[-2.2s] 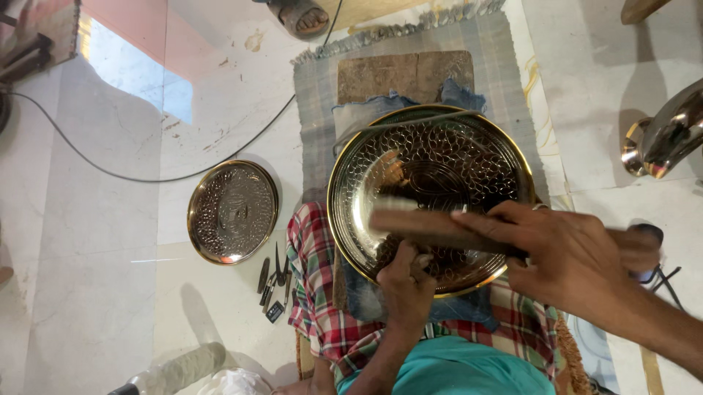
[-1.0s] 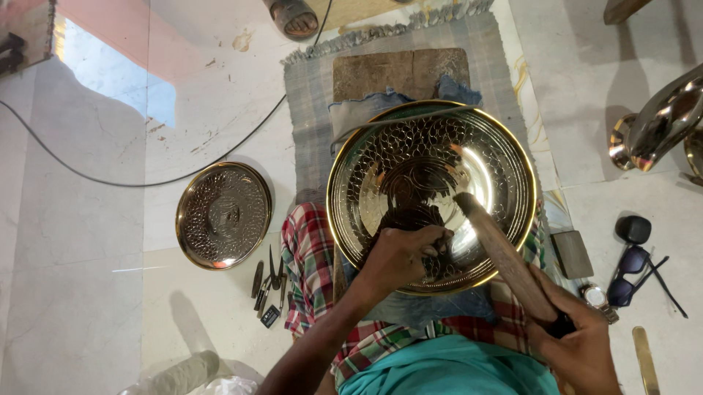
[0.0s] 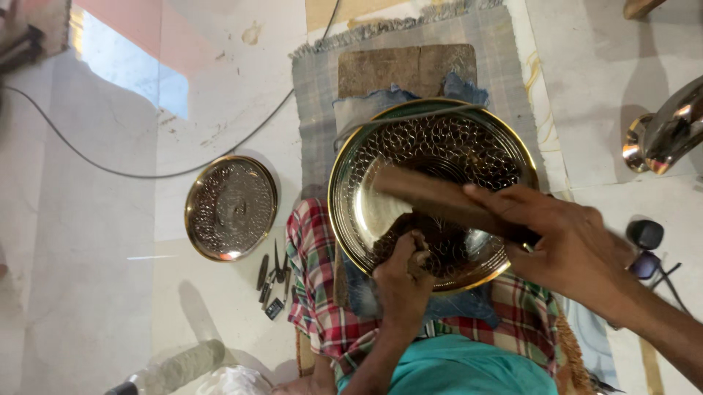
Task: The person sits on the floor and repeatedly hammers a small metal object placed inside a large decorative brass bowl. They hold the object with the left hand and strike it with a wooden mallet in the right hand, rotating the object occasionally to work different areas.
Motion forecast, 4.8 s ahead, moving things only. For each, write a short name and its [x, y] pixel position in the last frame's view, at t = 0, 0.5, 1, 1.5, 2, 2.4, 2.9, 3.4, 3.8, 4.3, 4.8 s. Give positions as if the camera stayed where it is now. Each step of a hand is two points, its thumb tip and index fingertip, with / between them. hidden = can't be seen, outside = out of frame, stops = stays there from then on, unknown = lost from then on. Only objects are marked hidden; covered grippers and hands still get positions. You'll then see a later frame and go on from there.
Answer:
wooden mallet stick: [478, 211] [479, 206] [472, 221] [472, 233] [505, 240] [467, 212] [489, 221] [567, 315] [535, 341] [548, 358] [535, 311]
small metal chisel: [418, 244] [410, 234] [418, 246] [418, 251] [430, 252] [427, 257] [440, 261] [467, 268] [479, 275] [479, 293] [464, 268]
left hand: [423, 265]/[419, 235] [423, 246]/[420, 234] [417, 256]/[423, 247] [415, 262]/[427, 244] [431, 265]/[438, 250] [428, 268]/[431, 255] [431, 268]/[440, 259] [442, 276]/[460, 273] [452, 278]/[475, 272] [455, 285]/[486, 296] [450, 272]/[473, 269]
right hand: [511, 248]/[477, 186] [499, 251]/[482, 187] [514, 253]/[450, 205] [517, 265]/[474, 209] [530, 290]/[522, 225] [497, 250]/[467, 186] [524, 266]/[496, 198] [554, 352]/[576, 304] [532, 391]/[554, 338] outside/[568, 363] [544, 366]/[553, 309]

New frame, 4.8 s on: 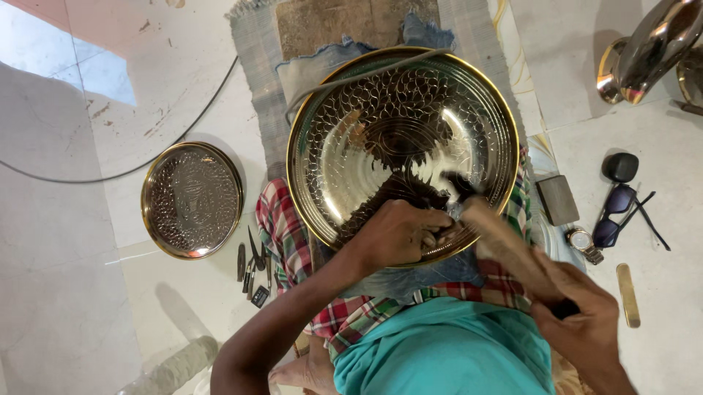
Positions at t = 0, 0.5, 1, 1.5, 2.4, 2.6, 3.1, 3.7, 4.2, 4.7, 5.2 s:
wooden mallet stick: [518, 258] [511, 239] [490, 192] [499, 211] [535, 268] [519, 278] [543, 296] [512, 244] [514, 215] [487, 215] [476, 195]
small metal chisel: [446, 227] [423, 210] [421, 216] [434, 214] [457, 220] [467, 225] [464, 241] [439, 220] [426, 219] [404, 216] [398, 225]
left hand: [433, 233]/[455, 226] [411, 224]/[426, 211] [404, 230]/[422, 205] [417, 234]/[439, 208] [438, 228]/[467, 218] [432, 230]/[472, 225] [438, 239]/[475, 243] [439, 232]/[445, 218] [411, 244]/[425, 213] [401, 220]/[407, 214] [398, 219]/[403, 216]
right hand: [531, 309]/[536, 254] [521, 292]/[526, 231] [528, 242]/[504, 175] [527, 257]/[513, 196] [526, 312]/[552, 259] [513, 323]/[538, 272] [524, 322]/[560, 295] [532, 293]/[535, 237] [542, 262]/[531, 217] [506, 265]/[504, 204] [530, 218]/[454, 181]

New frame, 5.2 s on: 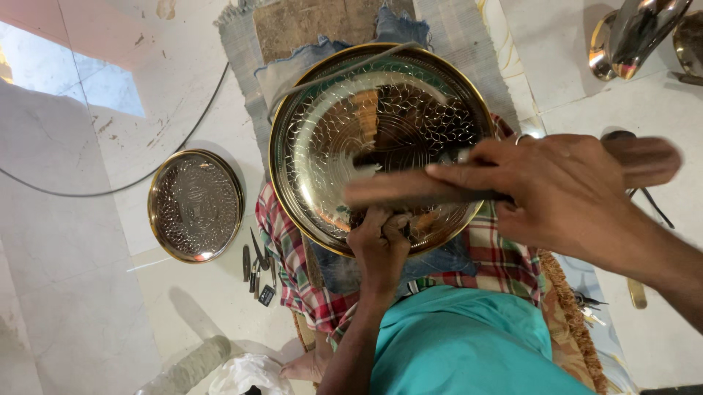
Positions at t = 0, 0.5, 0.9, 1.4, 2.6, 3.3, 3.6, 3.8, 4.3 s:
wooden mallet stick: [467, 183] [475, 174] [510, 229] [507, 269] [484, 170] [460, 188] [461, 177] [468, 185] [482, 182]
small metal chisel: [393, 218] [414, 206] [425, 207] [444, 217] [408, 208] [394, 203] [385, 201] [384, 215] [410, 203]
left hand: [393, 212]/[397, 208] [401, 223]/[414, 203] [419, 224]/[431, 201] [419, 221]/[444, 213] [390, 221]/[409, 200] [385, 216]/[397, 196] [384, 204]/[394, 195] [390, 211]/[399, 203] [393, 215]/[413, 193]
right hand: [521, 203]/[444, 171] [516, 221]/[498, 159] [531, 279]/[524, 224] [511, 316]/[530, 266] [516, 221]/[506, 147] [502, 235]/[476, 172] [505, 212]/[464, 161] [497, 214]/[445, 161] [530, 225]/[494, 168]

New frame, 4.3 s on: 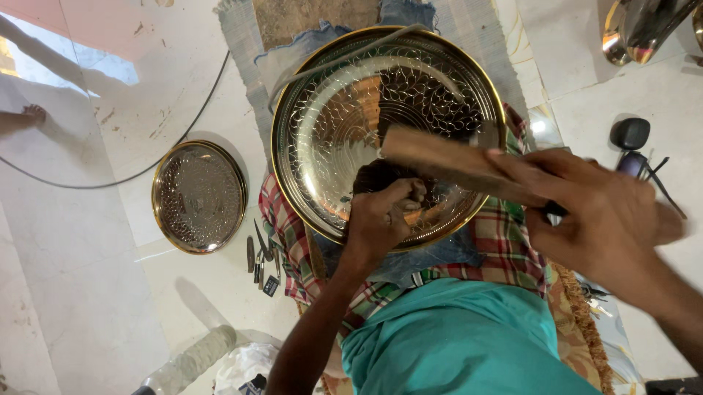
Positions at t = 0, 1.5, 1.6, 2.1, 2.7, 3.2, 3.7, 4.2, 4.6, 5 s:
wooden mallet stick: [489, 171] [460, 153] [480, 172] [453, 168] [471, 154] [535, 213] [513, 232] [522, 193] [458, 138] [459, 151]
small metal chisel: [415, 193] [401, 194] [396, 208] [392, 194] [407, 185] [435, 177] [446, 190] [437, 181] [410, 175] [397, 175]
left hand: [398, 205]/[418, 183] [392, 210]/[403, 189] [394, 206]/[402, 192] [388, 200]/[395, 185] [393, 200]/[409, 177] [403, 195]/[437, 169] [414, 192]/[459, 185] [404, 195]/[434, 178] [397, 200]/[406, 168] [386, 189]/[392, 163]
right hand: [538, 215]/[502, 157] [514, 198]/[475, 125] [523, 202]/[464, 149] [496, 205]/[453, 138] [515, 201]/[485, 127] [512, 255]/[539, 205] [499, 272]/[529, 229] [534, 238]/[547, 180] [505, 187]/[462, 108] [504, 189]/[466, 126]

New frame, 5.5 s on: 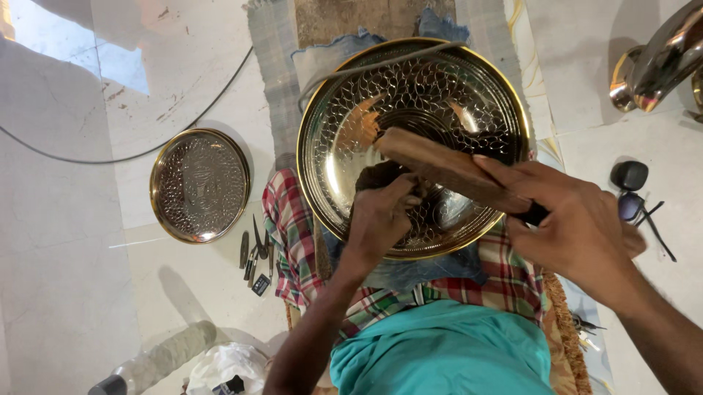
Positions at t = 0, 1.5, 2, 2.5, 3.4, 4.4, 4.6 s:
wooden mallet stick: [475, 180] [524, 293] [567, 249] [567, 271] [537, 245] [571, 188] [584, 157]
small metal chisel: [417, 184] [485, 182] [496, 206] [494, 226] [486, 226] [465, 184] [456, 175]
left hand: [400, 194]/[423, 178] [469, 193]/[500, 171] [468, 195]/[511, 204] [480, 209]/[494, 224] [486, 213]/[488, 215] [435, 191]/[477, 174] [427, 191]/[455, 169]
right hand: [519, 226]/[489, 159] [492, 329]/[511, 314] [536, 264]/[547, 271] [528, 215]/[544, 224] [519, 237]/[532, 237] [548, 234]/[553, 221] [555, 216]/[561, 204]

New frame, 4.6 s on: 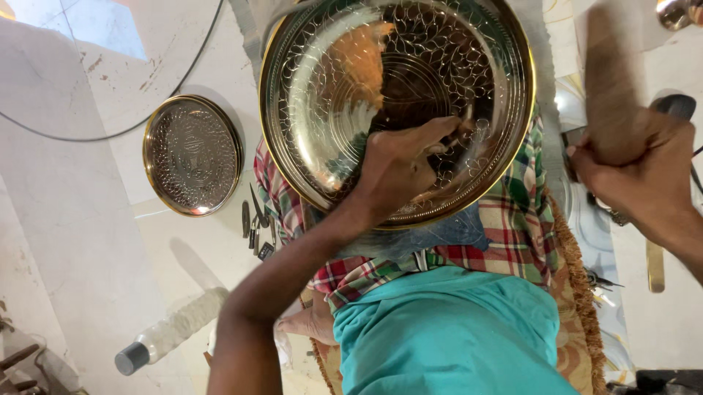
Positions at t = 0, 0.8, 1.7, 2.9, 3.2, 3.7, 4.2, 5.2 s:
wooden mallet stick: [615, 93] [581, 160] [563, 211] [566, 141] [537, 110] [504, 99] [537, 213] [545, 251]
small metal chisel: [459, 127] [471, 142] [500, 178] [459, 141] [438, 145] [413, 150] [466, 153] [477, 181]
left hand: [428, 147]/[457, 120] [433, 153]/[473, 139] [477, 161]/[497, 173] [432, 157]/[462, 126] [416, 158]/[443, 131] [402, 147]/[413, 135] [427, 168]/[477, 145] [454, 165]/[488, 176]
right hand: [575, 166]/[583, 151] [529, 206]/[537, 204] [543, 213]/[558, 210] [557, 193]/[564, 169] [558, 172]/[570, 145] [563, 147]/[560, 106] [512, 258]/[551, 210] [534, 278]/[571, 250]

